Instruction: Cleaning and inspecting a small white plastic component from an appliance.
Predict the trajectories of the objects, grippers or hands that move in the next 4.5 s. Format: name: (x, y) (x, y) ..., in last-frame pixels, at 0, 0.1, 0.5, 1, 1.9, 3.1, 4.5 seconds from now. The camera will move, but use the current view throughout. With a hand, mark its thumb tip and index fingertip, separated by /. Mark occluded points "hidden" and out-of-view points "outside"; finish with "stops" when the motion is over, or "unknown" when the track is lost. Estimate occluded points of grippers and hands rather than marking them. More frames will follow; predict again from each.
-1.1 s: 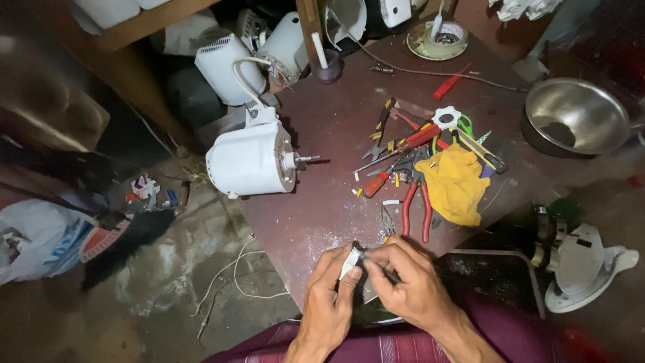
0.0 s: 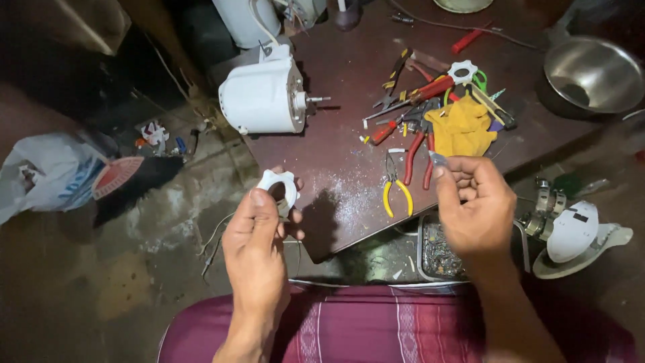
white plastic scalloped ring nut: (277, 190) (278, 189) (355, 220) (283, 239) (330, 191) (350, 188) (344, 179)
small grey metal blade: (437, 159) (441, 159) (440, 154) (455, 156) (357, 143) hidden (366, 179)
left hand: (261, 191)/(289, 178) (262, 190)/(291, 180) (329, 207)/(357, 216) (269, 241)/(292, 239) (336, 194)/(334, 183) (345, 194)/(351, 196) (342, 188)/(349, 187)
right hand: (439, 173)/(442, 167) (442, 171)/(446, 167) (442, 166)/(446, 162) (454, 168)/(459, 162) (364, 158)/(365, 153) (366, 193)/(364, 186) (372, 187)/(372, 182)

